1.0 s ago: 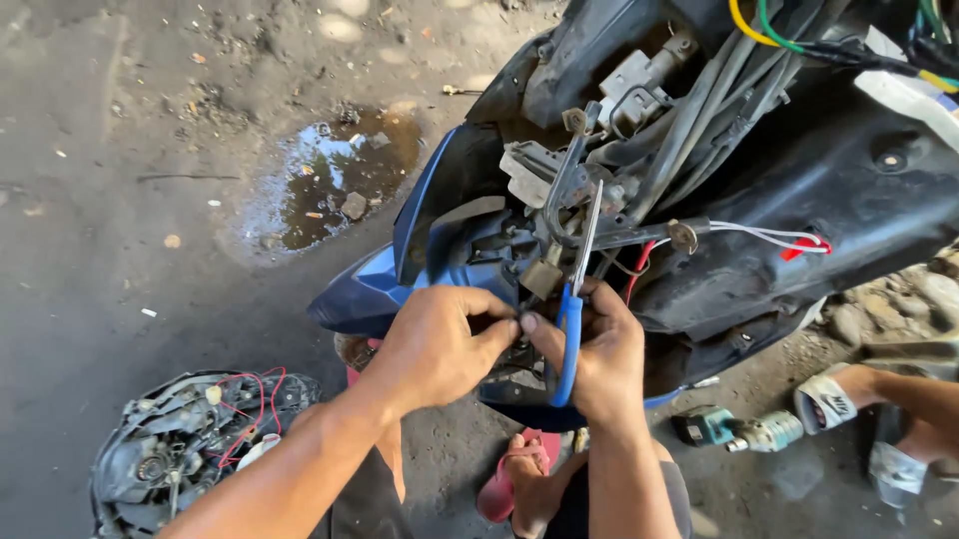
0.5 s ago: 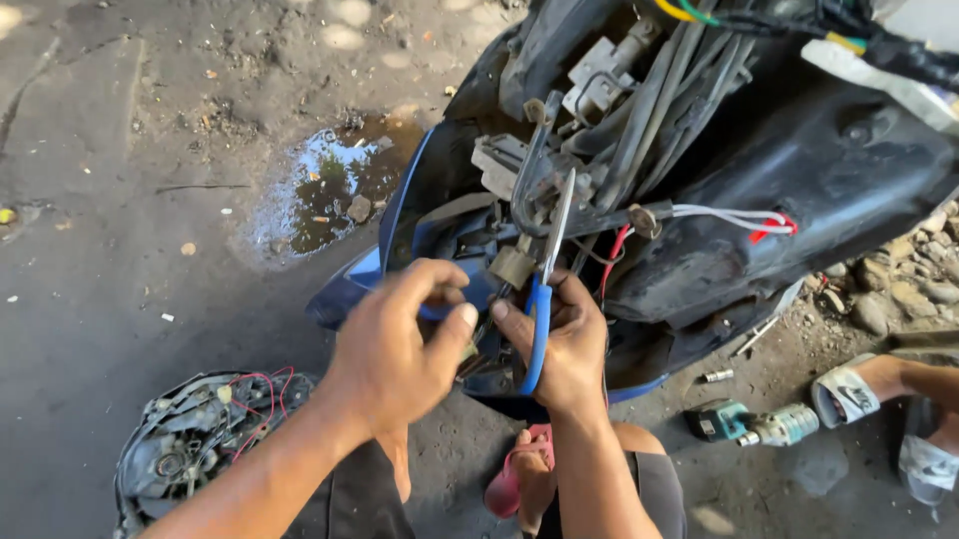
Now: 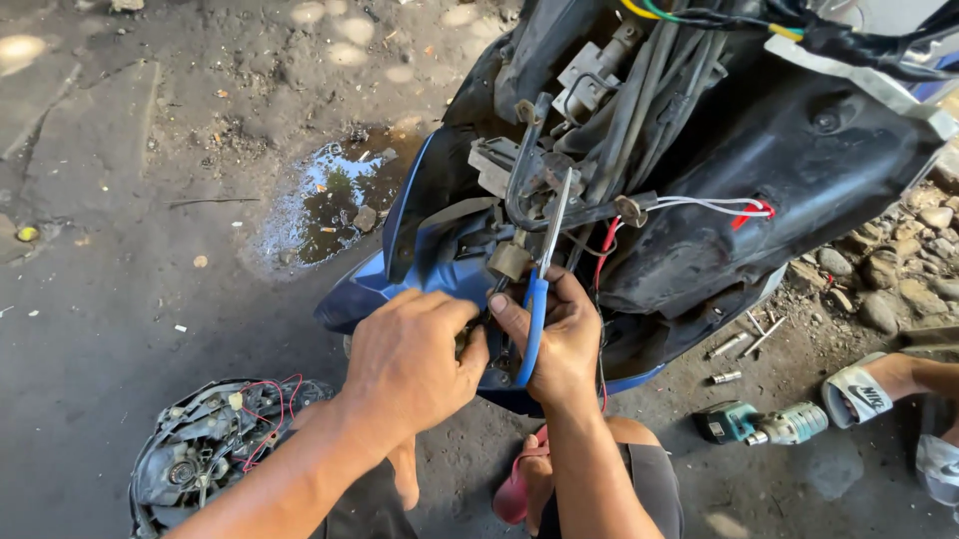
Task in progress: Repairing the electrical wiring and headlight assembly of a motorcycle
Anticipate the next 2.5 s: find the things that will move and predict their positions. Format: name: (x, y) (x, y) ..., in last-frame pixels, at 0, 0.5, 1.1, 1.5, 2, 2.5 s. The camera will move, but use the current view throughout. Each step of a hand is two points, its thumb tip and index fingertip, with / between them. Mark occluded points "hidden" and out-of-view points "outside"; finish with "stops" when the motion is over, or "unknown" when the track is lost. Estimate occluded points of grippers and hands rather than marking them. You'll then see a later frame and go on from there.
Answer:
blue-handled scissors: (541, 275) (584, 358) (597, 367) (602, 364) (598, 362) (596, 356)
left hand: (478, 326)/(463, 335) (500, 334)/(502, 332) (490, 354)/(504, 314) (478, 351)/(499, 311) (476, 347)/(500, 317) (483, 346)/(508, 318)
right hand: (494, 297)/(523, 274) (586, 376)/(543, 352) (604, 411)/(599, 332) (610, 408)/(605, 321) (619, 414)/(616, 324) (601, 401)/(592, 308)

